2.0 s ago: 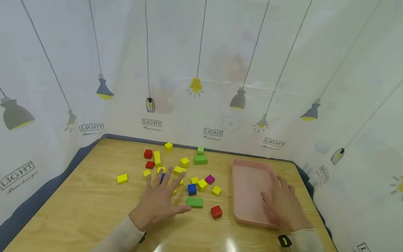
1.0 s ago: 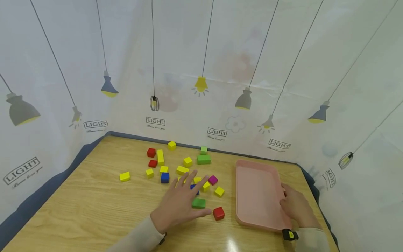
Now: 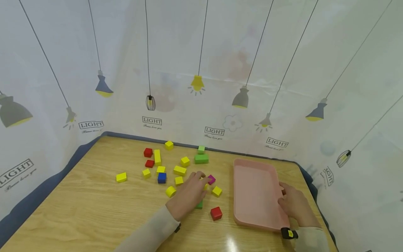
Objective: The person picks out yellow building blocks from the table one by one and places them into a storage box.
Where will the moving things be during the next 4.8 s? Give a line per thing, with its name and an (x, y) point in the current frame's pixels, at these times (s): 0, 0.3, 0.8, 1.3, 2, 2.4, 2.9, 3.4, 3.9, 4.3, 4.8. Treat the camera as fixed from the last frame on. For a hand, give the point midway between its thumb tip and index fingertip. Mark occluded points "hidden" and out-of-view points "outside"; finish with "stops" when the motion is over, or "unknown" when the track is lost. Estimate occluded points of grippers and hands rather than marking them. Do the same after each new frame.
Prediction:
yellow cube block: (206, 186) (206, 187) (206, 187) (211, 186) (241, 194) (261, 205) (275, 209) (271, 208) (266, 209) stops
left hand: (209, 184) (206, 184) (206, 185) (213, 183) (243, 193) (261, 203) (278, 207) (272, 206) (258, 199) (248, 194) (234, 187)

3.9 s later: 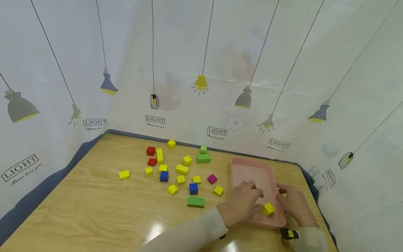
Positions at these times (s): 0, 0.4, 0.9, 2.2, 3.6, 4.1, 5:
small yellow square block: (218, 190) (218, 190) hidden (219, 191) (219, 194) (219, 193) (237, 191)
left hand: (260, 199) (250, 194) (236, 186) (223, 192) (220, 192) (220, 191) (238, 189)

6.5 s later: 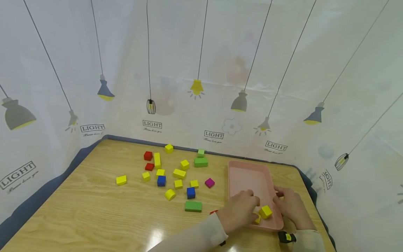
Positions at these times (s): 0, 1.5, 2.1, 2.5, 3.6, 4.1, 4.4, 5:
small yellow square block: (184, 165) hidden (187, 164) (187, 165) (190, 165) (199, 168) (210, 177) (234, 199)
left hand: (256, 208) (197, 164) (193, 162) (191, 164) (192, 164) (202, 168) (213, 176) (236, 198)

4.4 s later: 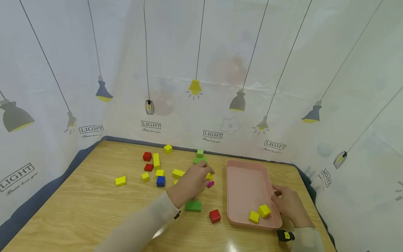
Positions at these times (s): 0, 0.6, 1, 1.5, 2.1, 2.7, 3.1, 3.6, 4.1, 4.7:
small yellow square block: (209, 176) (234, 199) (246, 215) stops
left hand: (212, 176) (235, 197) (246, 212) (247, 213) (247, 213) (231, 195) (215, 183) (203, 183) (201, 183) (199, 184)

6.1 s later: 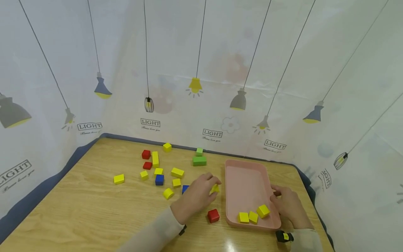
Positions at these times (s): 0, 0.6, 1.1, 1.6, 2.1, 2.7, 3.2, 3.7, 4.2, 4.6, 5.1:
small yellow square block: (215, 188) (232, 205) (236, 215) (235, 215) (233, 215) stops
left hand: (219, 186) (235, 202) (238, 212) (239, 213) (237, 212) (223, 188) (202, 173) (191, 171) (185, 172) stops

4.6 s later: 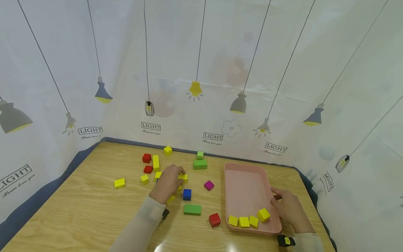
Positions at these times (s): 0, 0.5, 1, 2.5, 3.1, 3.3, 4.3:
long yellow rectangular block: (183, 177) (184, 175) (192, 175) (229, 197) (239, 205) (241, 207) (235, 211)
left hand: (186, 175) (187, 173) (196, 175) (229, 196) (239, 204) (240, 205) (223, 189)

